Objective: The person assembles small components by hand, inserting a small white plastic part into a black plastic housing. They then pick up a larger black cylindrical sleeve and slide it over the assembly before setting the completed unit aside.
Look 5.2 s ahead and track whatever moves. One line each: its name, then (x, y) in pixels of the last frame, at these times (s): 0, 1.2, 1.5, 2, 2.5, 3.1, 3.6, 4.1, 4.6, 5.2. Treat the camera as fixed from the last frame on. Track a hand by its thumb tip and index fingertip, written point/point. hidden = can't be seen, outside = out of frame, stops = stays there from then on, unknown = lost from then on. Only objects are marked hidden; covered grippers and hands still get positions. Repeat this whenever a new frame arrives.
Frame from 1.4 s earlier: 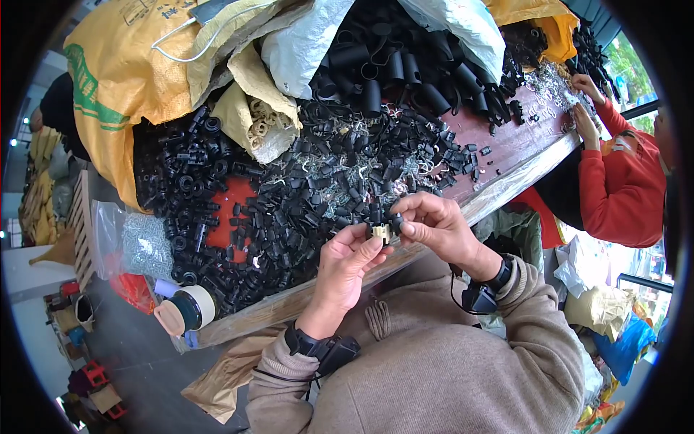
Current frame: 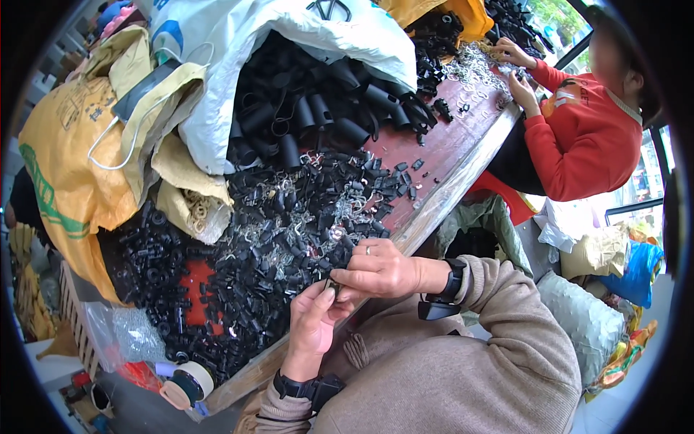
black plastic housing with white insert: (333, 285) (317, 288) (309, 285) (322, 288) (334, 300) (341, 304) (340, 301) hidden hidden hidden
black cylindrical sleeve with strap: hidden (433, 114) (376, 210) (357, 276) (359, 291) (362, 297) (360, 297) (366, 316) (372, 318) hidden
left hand: (327, 289)/(340, 285) (308, 295)/(314, 282) (297, 292)/(305, 276) (314, 296)/(320, 281) (329, 304)/(336, 290) (341, 305)/(347, 292) (341, 298)/(345, 284) (344, 317)/(338, 282) (358, 283)/(361, 245) outside
right hand: (346, 284)/(345, 267) (434, 115)/(421, 103) (383, 214)/(363, 197) (365, 304)/(343, 265) (362, 309)/(345, 281) (367, 310)/(345, 287) (356, 317)/(336, 288) (379, 351)/(325, 315) (371, 337)/(351, 312) (460, 237)/(457, 229)

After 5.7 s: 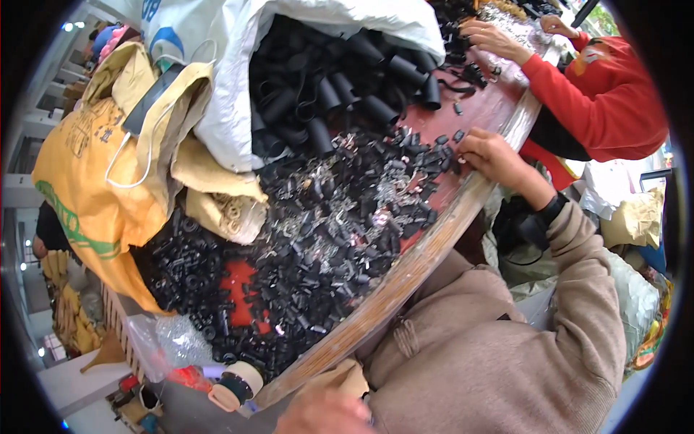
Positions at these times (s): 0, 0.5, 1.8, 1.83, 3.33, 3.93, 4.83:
left hand: outside (334, 342)/(339, 314) (366, 288)/(373, 298) (365, 288)/(373, 299) (312, 254)/(327, 272) (157, 216)/(159, 202) (203, 246)/(199, 242)
right hand: (472, 154)/(466, 151) (464, 154)/(466, 149) (380, 294)/(373, 288) (379, 295)/(372, 289) (403, 261)/(401, 254) (435, 221)/(433, 218) (432, 212)/(431, 211)

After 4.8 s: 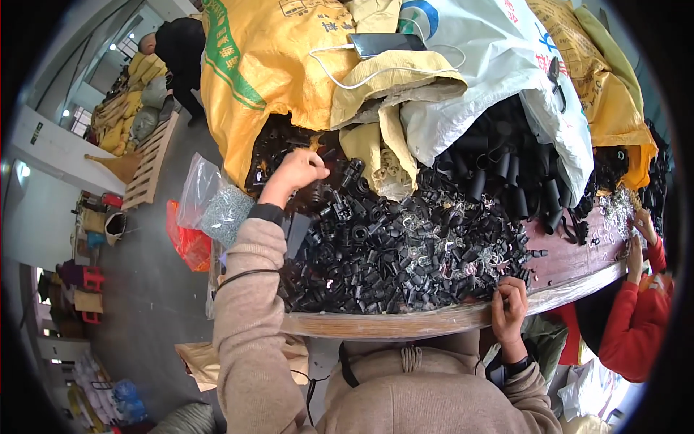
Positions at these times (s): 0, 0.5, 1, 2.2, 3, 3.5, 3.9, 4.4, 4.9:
black plastic housing: hidden hidden (386, 235) (451, 316) (456, 307) (454, 303) (450, 298) stops
left hand: (326, 172)/(322, 166) (314, 136)/(308, 133) (377, 221)/(382, 219) (446, 314)/(453, 308) (449, 312)/(454, 310) (446, 305)/(455, 303) (438, 301)/(447, 299) stops
right hand: (500, 292)/(502, 291) (501, 294)/(503, 291) (495, 289)/(499, 288) (455, 326)/(458, 319) (455, 324)/(458, 316) (496, 281)/(502, 271) (500, 261)/(505, 254) stops

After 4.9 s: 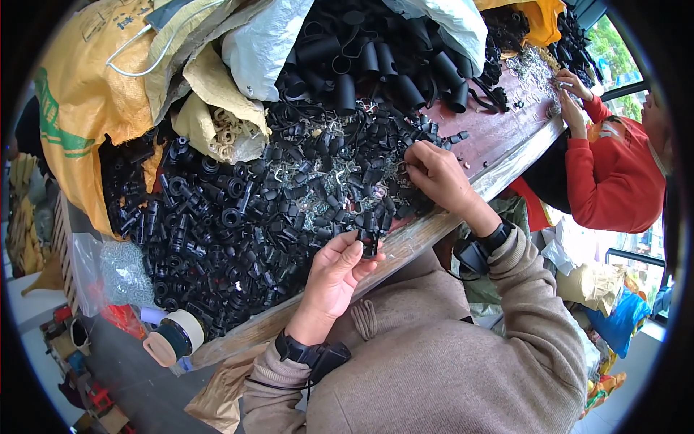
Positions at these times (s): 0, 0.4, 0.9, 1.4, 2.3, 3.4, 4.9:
black plastic housing: (370, 234) (383, 228) (373, 232) (370, 232) (376, 241) (382, 231) (371, 244)
small metal wire clip: (406, 163) (395, 213) (384, 238) (391, 227) hidden (385, 244) hidden
left hand: (355, 245)/(365, 234) (364, 241)/(380, 223) (356, 240)/(373, 226) (357, 241)/(371, 227) unknown
right hand: (413, 170)/(412, 161) (406, 212)/(400, 202) (393, 242)/(387, 230) (401, 234)/(402, 224) (398, 267)/(395, 259) (401, 242)/(404, 235) (381, 251)/(388, 233)

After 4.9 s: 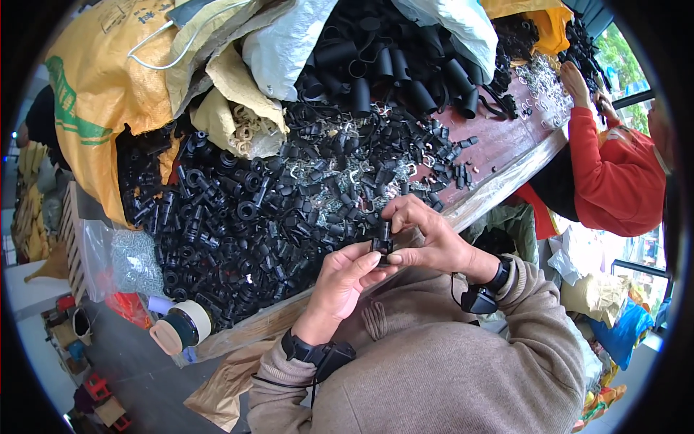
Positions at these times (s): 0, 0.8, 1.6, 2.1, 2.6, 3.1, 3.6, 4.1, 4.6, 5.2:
black plastic housing: (383, 241) (329, 248) (316, 245) (322, 230) (349, 254) (353, 257) (329, 246) (303, 246) (349, 243) (350, 248)
small white plastic ring insert: hidden hidden (292, 150) (348, 216) (348, 258) (356, 259) (333, 252) (308, 253) (324, 255) (345, 257)
small black plastic button: hidden hidden hidden hidden hidden hidden (361, 218) (312, 217) (354, 246) hidden
left hand: (371, 253)/(383, 243) (315, 259)/(330, 251) (303, 259)/(319, 248) (313, 243)/(325, 233) (337, 257)/(347, 243) (340, 261)/(354, 251) (319, 255)/(333, 250) (300, 260)/(310, 248) (340, 253)/(351, 240) (346, 260)/(356, 256)
right hand: (392, 248)/(399, 231) (336, 155)/(328, 142) (295, 159)/(284, 148) (353, 217)/(340, 212) (355, 256)/(343, 247) (356, 257)/(351, 251) (339, 235)/(326, 219) (327, 225)/(318, 212) (356, 259)/(353, 234) (427, 108)/(431, 92)

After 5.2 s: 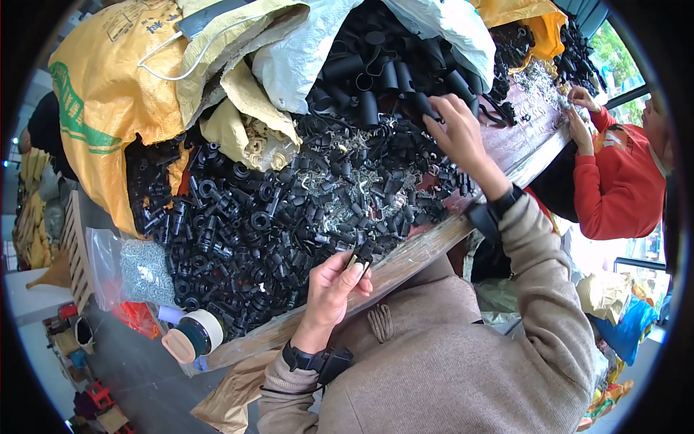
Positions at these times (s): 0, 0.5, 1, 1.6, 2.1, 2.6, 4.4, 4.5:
black plastic housing: (361, 255) (361, 264) (359, 255) (373, 255) (384, 257) (382, 260) (381, 269) (385, 268)
small white plastic ring insert: (357, 264) (358, 271) (357, 259) (366, 259) (378, 259) (378, 260) hidden hidden
black cylindrical sleeve with strap: (425, 106) (438, 125) (498, 147) (435, 226) (415, 249) (408, 255) (410, 271) (413, 270)
left hand: (357, 267)/(366, 263) (356, 273)/(357, 254) (352, 257)/(358, 243) (361, 257)/(369, 243) (376, 258)/(380, 247) (378, 257)/(381, 250) (401, 281)/(371, 229) (403, 284)/(373, 230)
right hand: (430, 120)/(433, 105) (444, 138)/(443, 114) (522, 129)/(490, 122) (442, 218)/(415, 210) (408, 269)/(403, 237) (408, 271)/(397, 242) (434, 312)/(369, 263) (431, 303)/(374, 259)

